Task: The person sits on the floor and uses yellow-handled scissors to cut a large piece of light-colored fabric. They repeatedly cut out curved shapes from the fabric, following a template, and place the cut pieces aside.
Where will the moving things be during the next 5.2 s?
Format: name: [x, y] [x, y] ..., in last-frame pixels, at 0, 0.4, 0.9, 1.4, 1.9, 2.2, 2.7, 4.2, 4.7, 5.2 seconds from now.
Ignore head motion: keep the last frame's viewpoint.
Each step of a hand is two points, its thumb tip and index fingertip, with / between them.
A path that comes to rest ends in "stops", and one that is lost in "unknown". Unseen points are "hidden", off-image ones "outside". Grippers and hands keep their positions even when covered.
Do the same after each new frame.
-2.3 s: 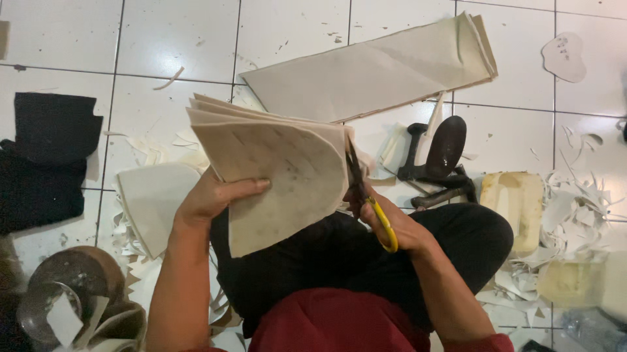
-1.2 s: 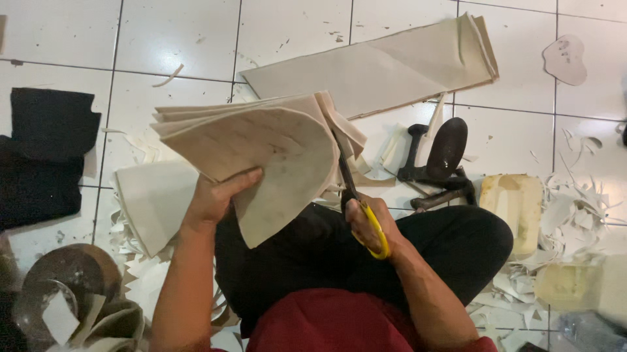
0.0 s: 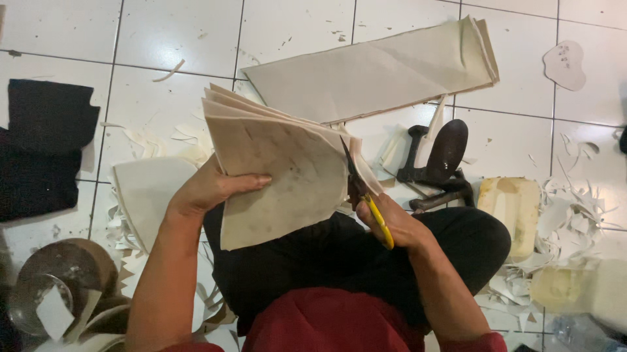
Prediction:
yellow-handled scissors: [365, 194] [367, 198] [363, 200] [363, 199] [369, 191] [357, 206] [351, 208] [370, 182] [369, 178] [391, 176]
stained curved template: [274, 178] [266, 179] [267, 180] [276, 185] [280, 185] [294, 216] [291, 224] [321, 212] [322, 208] [336, 190]
stack of curved light fabric pieces: [275, 169] [270, 171] [270, 171] [278, 177] [280, 180] [295, 210] [291, 219] [303, 209] [308, 205] [304, 202]
left hand: [267, 189]/[266, 151] [264, 188]/[266, 146] [261, 185]/[264, 147] [270, 190]/[274, 157] [273, 191]/[274, 171] [295, 210]/[293, 202] [296, 217]/[290, 210] [305, 174]/[320, 191] [308, 180]/[318, 196] [297, 179]/[312, 191]
right hand: [352, 197]/[361, 215] [355, 203]/[372, 216] [352, 210]/[359, 219] [350, 204]/[363, 216] [361, 202]/[362, 212] [350, 215]/[354, 211] [345, 211]/[355, 218] [343, 200]/[362, 183] [342, 194]/[367, 180] [362, 182]/[386, 181]

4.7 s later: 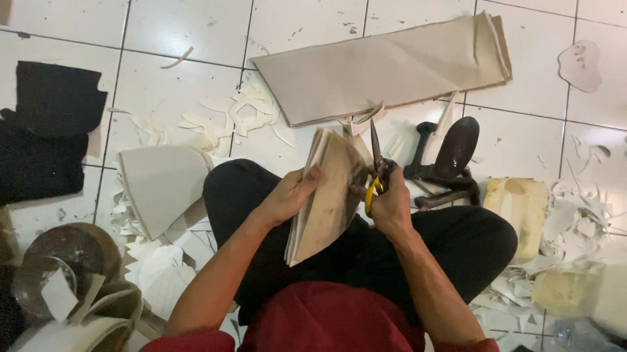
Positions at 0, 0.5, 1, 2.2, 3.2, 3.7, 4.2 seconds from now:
yellow-handled scissors: [377, 171] [399, 171] [413, 163] [554, 168] [540, 159] [544, 158] [496, 122]
stained curved template: [328, 200] [343, 183] [359, 175] [476, 148] [467, 144] [468, 143] [421, 123]
stack of curved light fabric pieces: [313, 198] [310, 194] [161, 170] [158, 181] stops
long folded light fabric strip: [384, 70] [384, 70] [384, 70] [384, 70] [385, 73] [391, 72] [392, 98]
bunch of fabric offcuts: [361, 132] [361, 132] [361, 132] [360, 165] [357, 183] stops
left hand: [316, 171]/[324, 189] [305, 169]/[319, 182] [127, 160]/[132, 147] [374, 199]/[365, 159] [296, 110]/[278, 118] [309, 105]/[301, 105] [318, 150]/[311, 151]
right hand: [350, 187]/[376, 174] [369, 176]/[394, 176] [385, 176]/[400, 170] [513, 164]/[522, 176] [501, 157]/[514, 168] [504, 158]/[515, 167] [447, 131]/[466, 129]

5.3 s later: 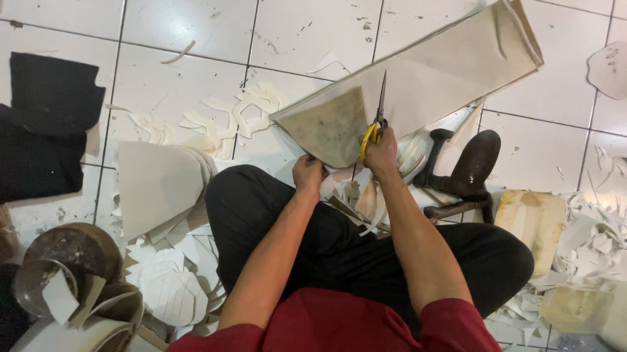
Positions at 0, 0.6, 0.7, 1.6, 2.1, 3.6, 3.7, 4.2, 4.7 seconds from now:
yellow-handled scissors: [378, 121] [383, 120] [382, 119] [399, 119] [380, 184] [365, 176] [364, 174] [369, 159] [371, 152]
left hand: [319, 161]/[317, 155] [319, 159]/[315, 157] [319, 158]/[315, 157] [328, 152]/[314, 153] [338, 144]/[323, 144] [332, 143]/[318, 135] stops
right hand: [359, 139]/[376, 138] [362, 135]/[378, 135] [362, 135]/[378, 135] [380, 130]/[390, 134] [376, 177]/[367, 196] [364, 169]/[346, 192] [367, 166]/[345, 189] [367, 151]/[355, 178] [372, 141]/[354, 170]

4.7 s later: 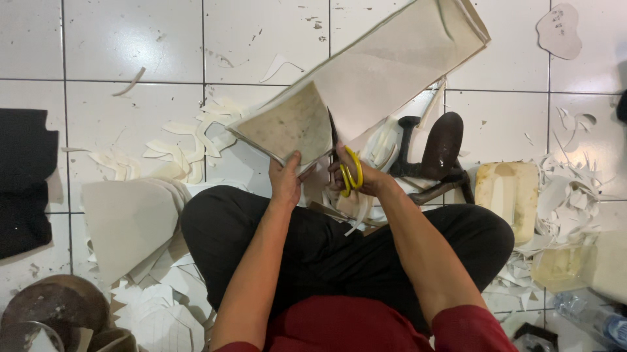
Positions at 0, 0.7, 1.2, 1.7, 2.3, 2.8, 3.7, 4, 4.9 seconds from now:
yellow-handled scissors: [340, 152] [340, 136] [337, 120] [332, 109] [328, 103] [322, 100] [333, 184] [371, 162] [361, 188]
stained curved template: [291, 125] [292, 125] [289, 125] [289, 124] [286, 125] [280, 134] [312, 235] [303, 223] [259, 156]
long folded light fabric strip: [369, 78] [373, 74] [372, 70] [375, 64] [383, 54] [393, 64] stops
stack of curved light fabric pieces: hidden hidden hidden hidden hidden [278, 136] [299, 229] [295, 221] [262, 153]
left hand: [299, 150]/[284, 142] [298, 150]/[284, 142] [299, 151]/[285, 143] [297, 151]/[285, 143] [293, 155]/[282, 148] [288, 163]/[276, 154] [285, 260]/[296, 237] [284, 240]/[287, 219] [267, 194]/[249, 163]
right hand: [338, 141]/[327, 172] [334, 132]/[329, 157] [323, 117]/[326, 137] [315, 99]/[312, 116] [310, 108]/[311, 120] [304, 96]/[305, 109] [330, 221]/[332, 197] [356, 180]/[351, 180] [361, 198]/[359, 192]

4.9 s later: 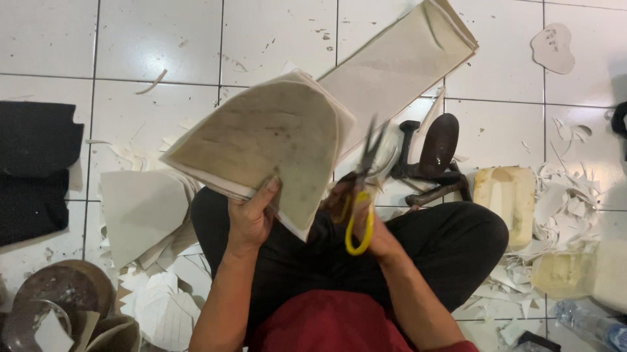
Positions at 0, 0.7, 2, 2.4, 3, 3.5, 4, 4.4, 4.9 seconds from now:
yellow-handled scissors: [362, 184] [344, 194] [339, 185] [345, 179] [349, 194] [347, 189] stops
stained curved template: [269, 147] [270, 144] [258, 138] [270, 153] [256, 154] [255, 157] [251, 156] [256, 163] [257, 169]
stack of curved light fabric pieces: [272, 144] [273, 140] [260, 135] [270, 148] [256, 151] [253, 155] [248, 155] [251, 161] [252, 167]
left hand: [275, 181]/[260, 153] [272, 181]/[250, 154] [266, 174]/[250, 149] [264, 182]/[248, 155] [245, 181]/[235, 152] [245, 183]/[236, 155] [237, 178]/[228, 149] [241, 189]/[235, 158] [244, 190]/[240, 162]
right hand: [362, 193]/[361, 187] [351, 200]/[353, 205] [335, 189]/[326, 213] [342, 191]/[330, 194] [344, 205]/[332, 218] [344, 196]/[328, 207] [340, 200]/[334, 218] [356, 205]/[345, 217] [346, 202]/[338, 215]

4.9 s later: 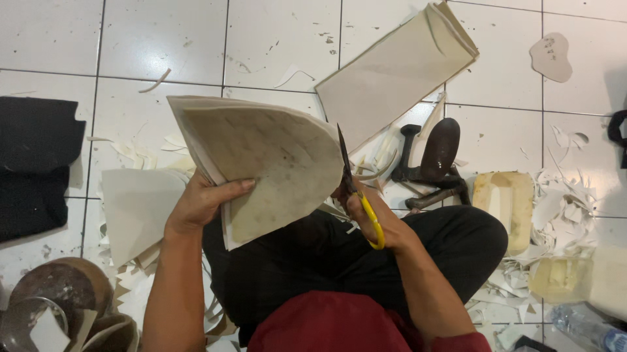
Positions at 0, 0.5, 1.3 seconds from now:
yellow-handled scissors: [354, 188] [354, 194] [368, 162]
stained curved template: [265, 166] [256, 167] [306, 224]
stack of curved light fabric pieces: [260, 164] [250, 165] [300, 219]
left hand: [251, 187]/[248, 159] [241, 192]/[242, 162] [283, 236]/[295, 215]
right hand: [352, 201]/[344, 214] [348, 205]/[360, 217] [351, 209]/[346, 178]

